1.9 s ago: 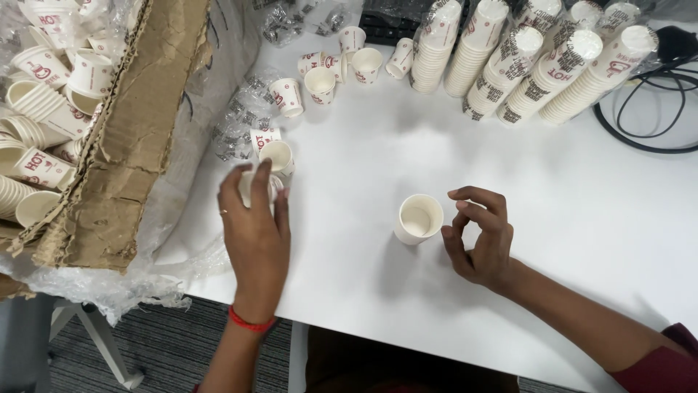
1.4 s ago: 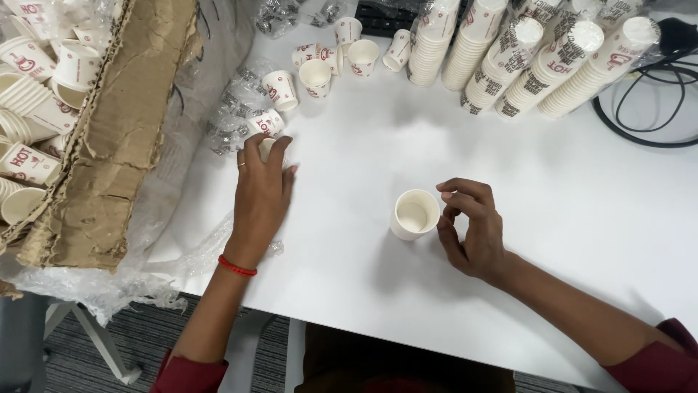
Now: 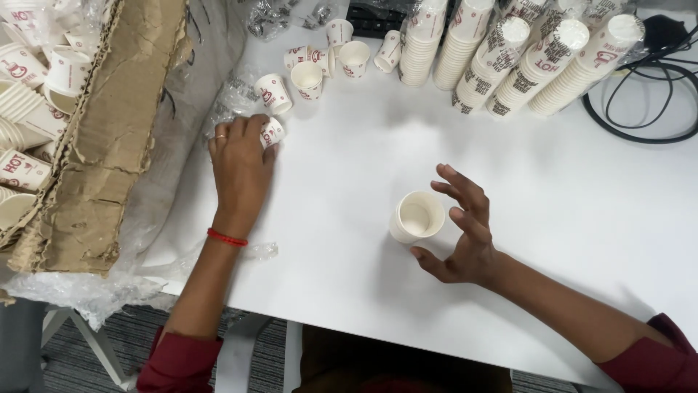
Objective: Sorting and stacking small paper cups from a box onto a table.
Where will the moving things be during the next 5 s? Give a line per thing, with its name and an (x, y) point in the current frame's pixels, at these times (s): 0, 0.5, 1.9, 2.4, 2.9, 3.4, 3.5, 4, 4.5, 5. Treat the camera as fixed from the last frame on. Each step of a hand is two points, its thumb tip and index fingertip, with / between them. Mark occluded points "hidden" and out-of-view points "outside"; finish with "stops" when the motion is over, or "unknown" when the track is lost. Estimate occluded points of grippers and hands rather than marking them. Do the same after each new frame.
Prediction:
small white paper cup with red print: (268, 132) (428, 211) hidden hidden hidden hidden hidden hidden hidden hidden
small white paper cup with red print: (273, 94) (273, 94) hidden (323, 167) (289, 166) (287, 165) (281, 164) (318, 187) (338, 196) (376, 211)
small white paper cup with red print: (308, 80) (308, 80) (341, 92) (360, 178) (390, 189) stops
small white paper cup with red print: (353, 59) (353, 59) (353, 59) (353, 59) hidden hidden hidden (390, 138) (428, 216) hidden
short stack of white paper cups: (310, 58) (310, 58) (310, 58) (310, 58) (295, 61) (327, 118) (337, 136) stops
clear plastic sleeve with black print: (231, 103) (231, 103) (231, 103) (268, 134) (270, 120) stops
left hand: (273, 152)/(266, 120) (427, 239)/(439, 207) (345, 115)/(328, 73) (355, 197)/(350, 156) (337, 201)/(325, 162) (312, 186)/(319, 161) (307, 182)/(310, 157) (339, 189)/(323, 159) (350, 207)/(342, 173) (398, 225)/(373, 214)
right hand: (407, 245)/(445, 210) (421, 247)/(460, 214) (419, 259)/(445, 208) (423, 182)/(414, 172) (313, 86)/(292, 43) (327, 135)/(307, 101) (337, 155)/(316, 117) (396, 164)/(391, 147) (433, 232)/(443, 223) (407, 248)/(425, 205)

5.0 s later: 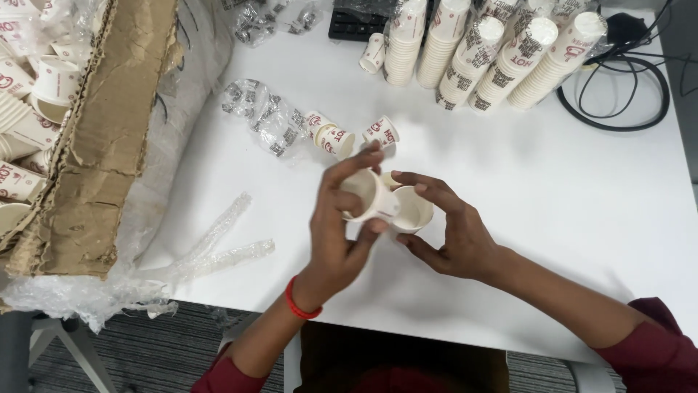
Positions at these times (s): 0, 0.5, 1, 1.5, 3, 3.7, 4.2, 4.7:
tall stack of nested paper cups: (409, 211) (409, 223) (415, 230) (415, 229) (345, 206) (343, 209) (344, 211) (338, 207)
small white paper cup with red print: (369, 198) (412, 218) hidden hidden hidden hidden hidden hidden
small white paper cup with red print: (390, 180) (390, 180) (390, 180) (425, 153) hidden hidden hidden (405, 226)
left hand: (390, 212)/(365, 202) (441, 240)/(441, 211) (436, 250)/(408, 198) (436, 251)/(411, 201) (330, 209)/(327, 172) (328, 211)/(323, 176) stops
right hand: (400, 237)/(415, 194) (443, 214)/(444, 174) (407, 202)/(397, 173) (435, 173)/(428, 161) (399, 241)/(397, 220) (403, 240)/(405, 216) (394, 242)/(410, 222) (396, 241)/(404, 220)

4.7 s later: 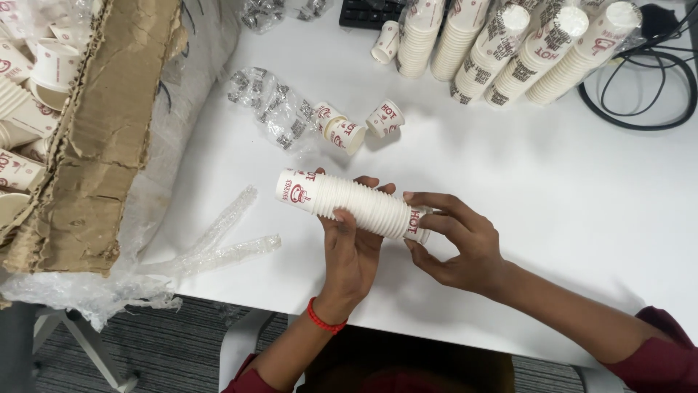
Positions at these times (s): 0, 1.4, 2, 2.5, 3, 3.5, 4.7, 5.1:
tall stack of nested paper cups: (347, 203) (437, 211) (439, 224) (442, 227) (451, 237) (476, 220) (422, 255) (434, 270)
small white paper cup with red print: (418, 224) (495, 143) stops
clear plastic sleeve with black print: (272, 107) (272, 107) (316, 121) (342, 169) (334, 164) (321, 176) (353, 198) (360, 192)
left hand: (337, 209)/(328, 171) (331, 193)/(321, 161) (362, 208)/(347, 156) (412, 250)/(415, 190) (366, 231)/(399, 198) (367, 211)/(371, 193) (429, 272)/(441, 250) (426, 278)/(449, 266)
right hand: (407, 239)/(417, 217) (444, 239)/(422, 187) (471, 231)/(417, 200) (451, 227)/(419, 206) (494, 219)/(426, 221) (521, 210)/(463, 197) (439, 284)/(435, 283) (433, 297)/(451, 239)

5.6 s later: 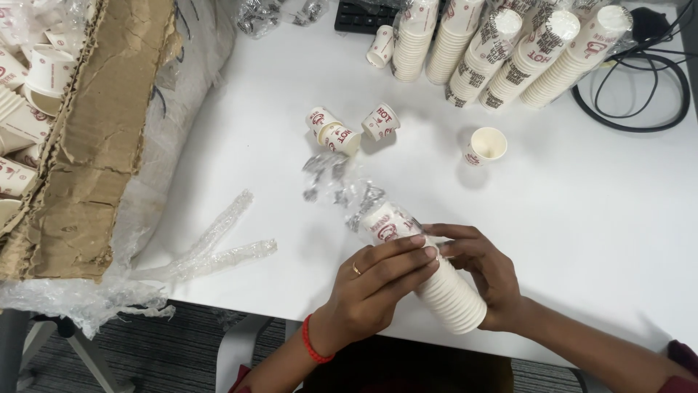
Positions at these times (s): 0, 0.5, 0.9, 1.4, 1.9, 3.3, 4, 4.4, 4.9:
tall stack of nested paper cups: (425, 267) (423, 256) (396, 264) (403, 242) (383, 229) (431, 62) (442, 55) stops
small white paper cup with red print: (485, 146) (485, 146) (485, 146) (485, 146) (485, 146) hidden (475, 153) (441, 189) (420, 165)
short stack of white paper cups: (334, 131) (334, 131) (334, 131) (334, 131) (334, 131) (334, 131) (334, 131) (334, 131) (352, 139)
clear plastic sleeve with black print: (354, 199) (376, 214) (404, 270) (420, 242) (389, 225) (431, 62) (442, 55) stops
left hand: (414, 272)/(434, 261) (449, 293)/(463, 281) (495, 370)/(520, 361) (432, 271)/(416, 239) (415, 249)/(392, 225) (341, 200)/(329, 183) (374, 216)/(363, 192) (350, 174)/(352, 113) (365, 165)/(361, 126)
right hand: (432, 305)/(442, 249) (435, 286)/(454, 245) (430, 263)/(451, 237) (451, 231)/(463, 223) (409, 271)/(409, 250) (425, 97)/(450, 24) (463, 179)/(456, 155) (429, 203)/(427, 172) (412, 178)/(395, 139)

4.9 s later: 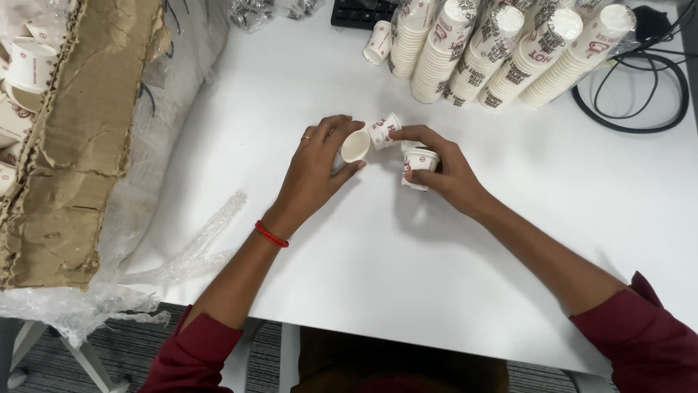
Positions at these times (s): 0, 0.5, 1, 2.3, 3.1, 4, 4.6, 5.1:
small white paper cup with red print: (420, 168) (443, 248) (469, 253) (409, 232) hidden hidden hidden hidden
small white paper cup with red print: (384, 131) (419, 196) (414, 232) hidden hidden hidden hidden hidden
short stack of white paper cups: (351, 145) (390, 199) (407, 231) (406, 233) (418, 219) (414, 227) (417, 221) (417, 221)
small white paper cup with red print: (378, 43) (378, 43) (378, 43) (371, 44) (453, 205) (414, 221) hidden hidden
left hand: (363, 167)/(360, 127) (401, 229)/(409, 178) (407, 262)/(427, 215) (367, 91)/(379, 60) (416, 233)/(440, 233) (417, 258)/(410, 171) (341, 277)/(342, 227) outside
right hand: (411, 182)/(395, 141) (437, 237)/(420, 212) (449, 264)/(442, 244) (409, 266)/(399, 257) (441, 253)/(481, 220) (413, 245)/(405, 213) (421, 276)/(405, 280) (17, 119)/(16, 112)

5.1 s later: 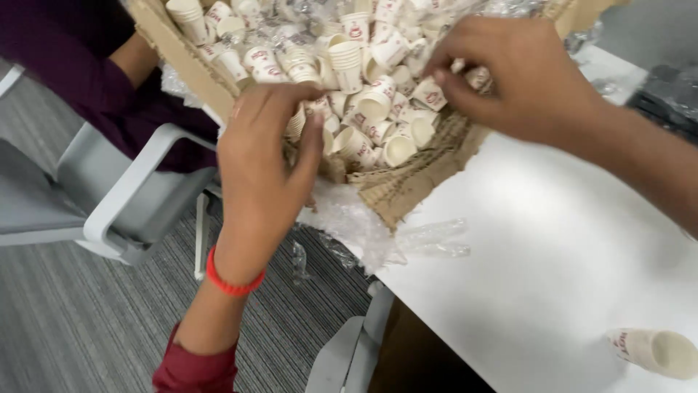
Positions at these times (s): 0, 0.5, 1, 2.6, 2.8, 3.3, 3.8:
bunch of white paper cups: hidden (352, 55) (372, 91) (614, 65) (672, 197) outside outside
few nested white paper cups: hidden hidden hidden (366, 157) (351, 152) hidden hidden
left hand: (326, 114)/(321, 93) (351, 110)/(357, 98) (353, 124)/(363, 115) (347, 181)/(387, 161) (355, 168)/(372, 149) unknown
right hand: (437, 83)/(433, 76) (376, 78)/(366, 43) (397, 134)/(369, 83) (545, 101)/(547, 106) (605, 245)/(612, 242) (631, 282)/(615, 230) (673, 308)/(662, 264)

